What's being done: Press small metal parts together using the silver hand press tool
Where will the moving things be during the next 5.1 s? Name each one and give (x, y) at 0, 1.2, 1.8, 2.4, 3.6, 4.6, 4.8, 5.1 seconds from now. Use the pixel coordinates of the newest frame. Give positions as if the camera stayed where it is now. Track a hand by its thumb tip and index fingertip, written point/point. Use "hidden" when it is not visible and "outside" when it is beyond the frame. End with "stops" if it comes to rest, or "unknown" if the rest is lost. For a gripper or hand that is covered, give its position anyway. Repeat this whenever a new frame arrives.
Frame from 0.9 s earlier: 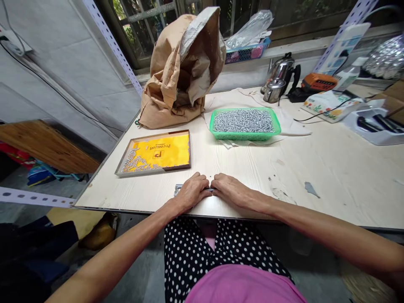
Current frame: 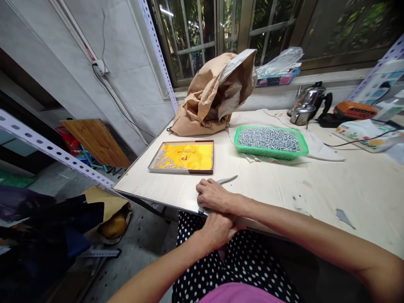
silver hand press tool: (211, 200) (210, 192) (210, 192) (210, 191) (211, 193) stops
left hand: (243, 229)/(242, 211) (169, 161)/(165, 158) (180, 166)/(181, 169) (178, 162)/(180, 163) (192, 197)/(194, 200) (203, 200)/(199, 203) (204, 201)/(199, 206) (204, 203)/(198, 208)
right hand: (201, 204)/(203, 203) (251, 163)/(248, 157) (244, 182)/(238, 183) (223, 200)/(218, 201) (223, 196)/(223, 198) stops

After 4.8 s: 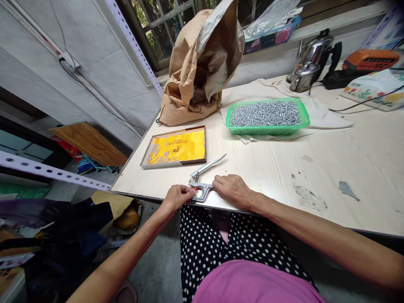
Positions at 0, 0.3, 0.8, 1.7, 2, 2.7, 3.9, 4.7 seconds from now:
silver hand press tool: (205, 185) (205, 186) (204, 186) (210, 184) (213, 183) (208, 184) (213, 181) (220, 182)
left hand: (197, 192)/(194, 197) (197, 195)/(192, 199) (198, 195)/(192, 198) (220, 193)/(221, 173) (222, 190)/(220, 179) (228, 196)/(228, 183) (237, 193)/(247, 185) (251, 196)/(256, 197)
right hand: (216, 185)/(217, 188) (215, 187)/(217, 187) (222, 192)/(211, 164) (223, 194)/(221, 176) (228, 190)/(230, 181) (226, 178)/(230, 178) (201, 179)/(202, 182) (211, 160)/(211, 157)

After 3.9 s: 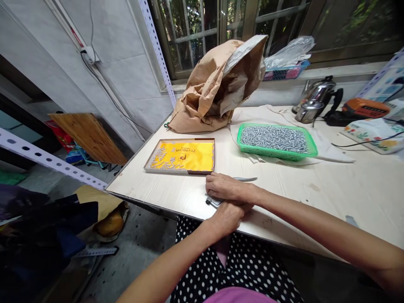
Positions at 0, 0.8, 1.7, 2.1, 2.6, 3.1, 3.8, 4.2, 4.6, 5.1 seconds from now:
silver hand press tool: (221, 195) (228, 198) (234, 194) (232, 194) (229, 197) stops
left hand: (246, 213)/(257, 205) (262, 218)/(266, 220) (207, 163)/(209, 168) (213, 162)/(214, 166) (221, 201)/(217, 202) (222, 206)/(218, 210) (224, 208)/(218, 211) (220, 202)/(214, 207) (236, 203)/(240, 183) (240, 202)/(238, 185)
right hand: (210, 192)/(209, 195) (220, 173)/(220, 170) (249, 196)/(250, 194) (247, 200)/(243, 202) (246, 203)/(240, 206) (241, 203)/(240, 207) (245, 211)/(237, 178) (244, 207)/(244, 191) (251, 209)/(247, 187) (249, 204)/(243, 183)

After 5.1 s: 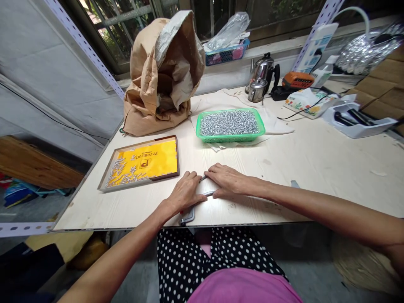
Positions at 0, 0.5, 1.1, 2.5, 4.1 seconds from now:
left hand: (206, 198)/(202, 182) (205, 191)/(204, 193) (219, 216)/(220, 202) (103, 184)/(100, 183) unknown
right hand: (214, 197)/(206, 178) (209, 190)/(211, 191) (211, 177)/(212, 176) (186, 155)/(186, 149) (244, 143)/(239, 146)

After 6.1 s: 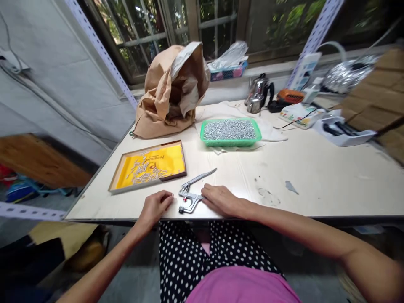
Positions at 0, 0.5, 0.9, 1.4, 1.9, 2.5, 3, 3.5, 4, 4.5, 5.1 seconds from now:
silver hand press tool: (194, 196) (193, 198) (192, 199) (193, 199) (193, 200) (198, 194) (196, 196) (190, 198) (187, 203) (185, 205) (185, 196)
small metal pin: (174, 198) (183, 205) (183, 208) (184, 208) (183, 209) hidden hidden hidden hidden hidden hidden
left hand: (172, 197)/(173, 200) (186, 202)/(182, 208) (188, 206)/(181, 214) (191, 207)/(181, 214) (186, 204)/(179, 212) (206, 201)/(207, 185) (211, 195)/(206, 197) (218, 219)/(219, 203) (221, 225)/(217, 204) (224, 230)/(215, 209) (209, 223)/(209, 212)
right hand: (203, 200)/(204, 200) (204, 199)/(204, 201) (204, 199)/(204, 201) (209, 207)/(199, 177) (207, 202)/(200, 184) (213, 204)/(212, 190) (207, 195)/(212, 197) (210, 178)/(212, 178) (178, 209)/(180, 210) (175, 212)/(175, 214) (176, 192)/(169, 192)

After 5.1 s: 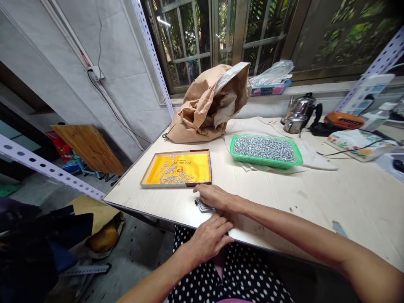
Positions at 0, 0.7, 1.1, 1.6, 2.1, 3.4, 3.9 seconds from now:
silver hand press tool: (209, 205) (231, 206) (231, 208) (228, 210) (232, 210) (222, 205) (221, 208)
left hand: (234, 242)/(234, 230) (262, 250)/(254, 219) (166, 167)/(167, 169) (170, 162)/(166, 166) unknown
right hand: (201, 198)/(194, 197) (244, 170)/(245, 173) (244, 216)/(241, 220) (242, 213)/(243, 221) (244, 214)/(244, 216) (233, 207)/(233, 210) (236, 217)/(228, 187)

